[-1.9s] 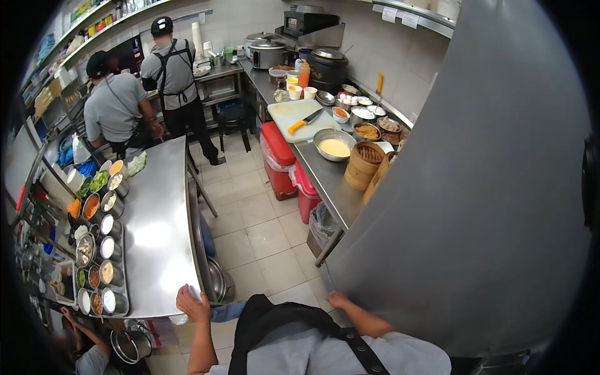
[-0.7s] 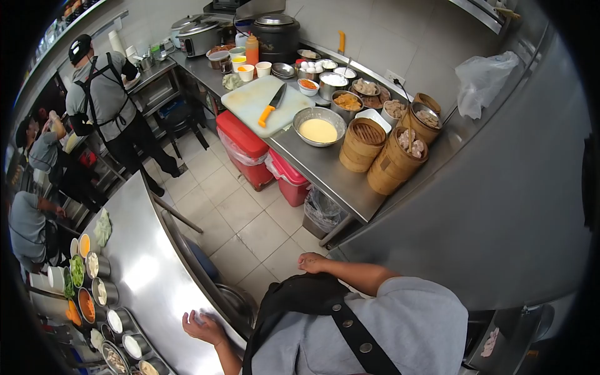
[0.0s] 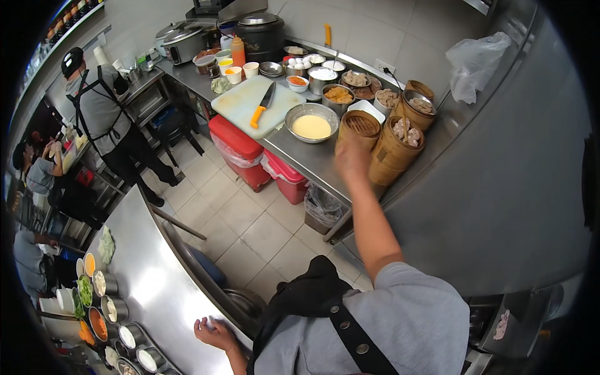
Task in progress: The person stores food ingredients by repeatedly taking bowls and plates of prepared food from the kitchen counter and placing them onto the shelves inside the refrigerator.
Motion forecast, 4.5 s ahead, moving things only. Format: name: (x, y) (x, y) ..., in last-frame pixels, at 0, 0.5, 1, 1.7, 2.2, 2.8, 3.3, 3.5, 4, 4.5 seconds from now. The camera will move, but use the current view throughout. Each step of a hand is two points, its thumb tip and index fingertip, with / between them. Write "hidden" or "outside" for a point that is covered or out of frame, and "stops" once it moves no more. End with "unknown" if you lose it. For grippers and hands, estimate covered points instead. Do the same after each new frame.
bamboo stick: outside outside outside (438, 19) (513, 7) (525, 14) hidden hidden hidden hidden
left hand: (212, 323)/(206, 320) (209, 323)/(204, 322) (186, 278)/(181, 274) (179, 226)/(167, 231) (179, 222)/(168, 232) stops
right hand: (344, 144)/(345, 138) (402, 128)/(409, 127) (408, 130)/(413, 129) (421, 35)/(426, 35) outside outside outside unknown

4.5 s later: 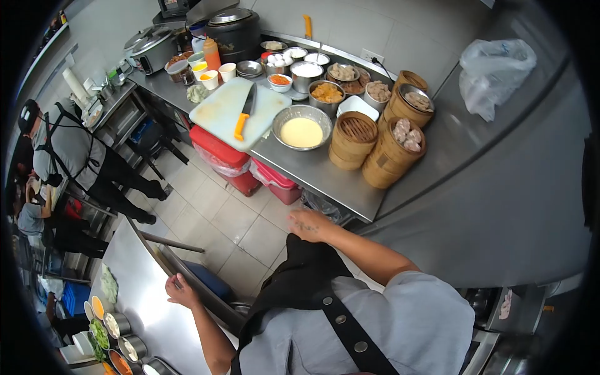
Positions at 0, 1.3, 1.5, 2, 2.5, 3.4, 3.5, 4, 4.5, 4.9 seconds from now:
steel pot of orange marinated meat: (326, 94) (326, 94) (326, 94) (326, 94) (326, 92) (321, 71) (314, 63) (231, 310) outside outside
left hand: (178, 275)/(176, 278) (198, 316)/(189, 314) (196, 326)/(187, 324) (181, 303)/(178, 301) (167, 254)/(165, 253) (200, 304)/(198, 304) (203, 312)/(201, 311) (221, 331)/(216, 324) outside outside
right hand: (291, 226)/(291, 216) (311, 249)/(310, 239) (301, 237)/(301, 226) (303, 138)/(301, 140) (325, 100)/(325, 98) (325, 77)/(326, 81) (321, 76)/(321, 78) (255, 300)/(256, 299) (269, 370)/(268, 368) (377, 284)/(376, 287)

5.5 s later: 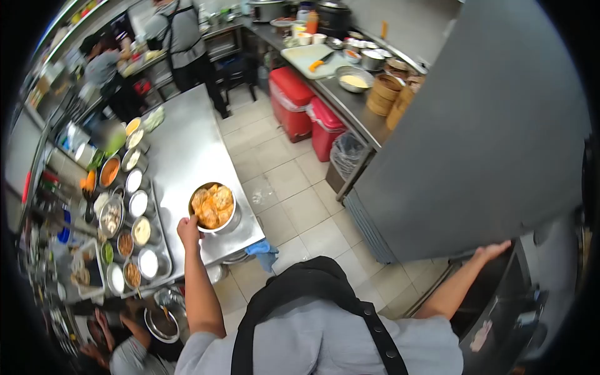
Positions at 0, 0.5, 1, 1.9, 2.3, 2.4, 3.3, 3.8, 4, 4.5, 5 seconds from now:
steel pot of orange marinated meat: (214, 207) (214, 208) (216, 209) (211, 224) (259, 248) (288, 246) (414, 196) (453, 208) (449, 199) (449, 206) (449, 210)
nested steel pots with pale food pieces: hidden hidden (460, 207) (460, 207) (460, 207) (461, 206) (453, 226) (461, 232) (466, 210) (468, 203) (467, 203)
grey refrigerator door: (478, 150) (490, 171) (431, 142) (320, 60) stops
left hand: (194, 217)/(194, 223) (196, 216)/(196, 220) (198, 217)/(198, 219) (196, 238)/(194, 238) (236, 259)/(234, 256) (264, 257)/(261, 256) (405, 188)/(405, 189) (448, 201)/(446, 202) (448, 197)/(445, 201) (450, 203)/(447, 205) (448, 204)/(445, 206)
right hand: (509, 242)/(504, 229) (495, 259)/(491, 251) (371, 279)/(418, 284) (372, 243)/(371, 240) (446, 213)/(440, 215) (451, 207)/(444, 211) (451, 239)/(448, 239) (462, 243)/(458, 244) (467, 222)/(465, 224) (470, 208)/(465, 211) (455, 222)/(452, 224)

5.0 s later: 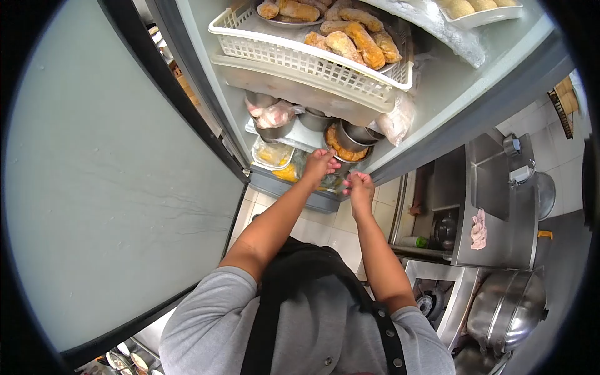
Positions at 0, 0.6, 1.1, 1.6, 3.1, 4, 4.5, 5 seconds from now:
grey refrigerator door: (112, 187) (71, 165) (56, 146) (46, 157) (296, 58) (215, 96) stops
left hand: (332, 152)/(330, 155) (230, 256)/(226, 257) (200, 280)/(201, 281) (178, 320)/(155, 308) (192, 255)/(193, 248) (130, 87)/(133, 84) (176, 40)/(180, 41) (195, 30)/(199, 34)
right hand: (354, 173)/(352, 175) (335, 230)/(338, 229) (293, 237)/(299, 236) (245, 296)/(251, 292) (352, 233)/(354, 226) (349, 206)/(354, 206) (266, 217)/(276, 218) (253, 237)/(256, 239)

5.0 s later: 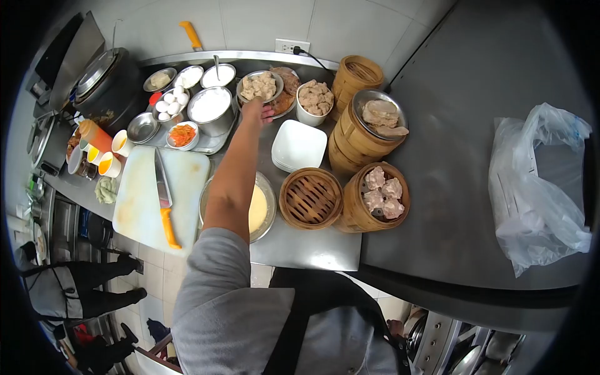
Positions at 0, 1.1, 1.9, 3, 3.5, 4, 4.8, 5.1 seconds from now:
grey refrigerator door: (469, 307) (469, 307) (469, 307) (469, 307) (469, 307) (488, 304) (501, 330) (493, 354)
left hand: (263, 98)/(265, 103) (379, 172)/(371, 164) (280, 107)/(283, 106) outside outside outside outside (462, 374)/(461, 374)
right hand: (386, 322)/(387, 322) (380, 319)/(381, 317) (382, 322)/(384, 321) (397, 270)/(396, 265) (404, 281)/(402, 273) (486, 279)/(487, 265) (490, 314)/(490, 301) (447, 327)/(445, 324)

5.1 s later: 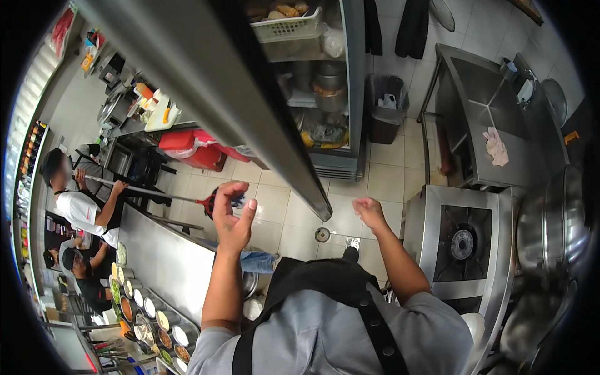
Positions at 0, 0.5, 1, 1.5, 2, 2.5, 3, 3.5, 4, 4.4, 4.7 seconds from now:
grey refrigerator door: (230, 94) (165, 161) (162, 184) (153, 155) (144, 148) (127, 140) (133, 129) (149, 140) (215, 140) stops
left hand: (253, 201)/(242, 186) (238, 224)/(200, 213) (198, 241)/(181, 234) (196, 238)/(181, 235) (186, 235)/(176, 234) (192, 235)/(185, 236) (193, 229)/(194, 235) (214, 213)/(205, 219) (280, 198)/(273, 192) (302, 212)/(297, 209) (301, 211)/(298, 211)
right hand: (354, 202)/(356, 201) (338, 240)/(339, 238) (321, 287)/(323, 287) (310, 291)/(317, 287) (317, 279)/(323, 277) (299, 223)/(304, 221) (310, 180)/(313, 180) (322, 156)/(326, 153) (287, 110)/(290, 101) (293, 105)/(296, 93) (288, 120)/(288, 108)

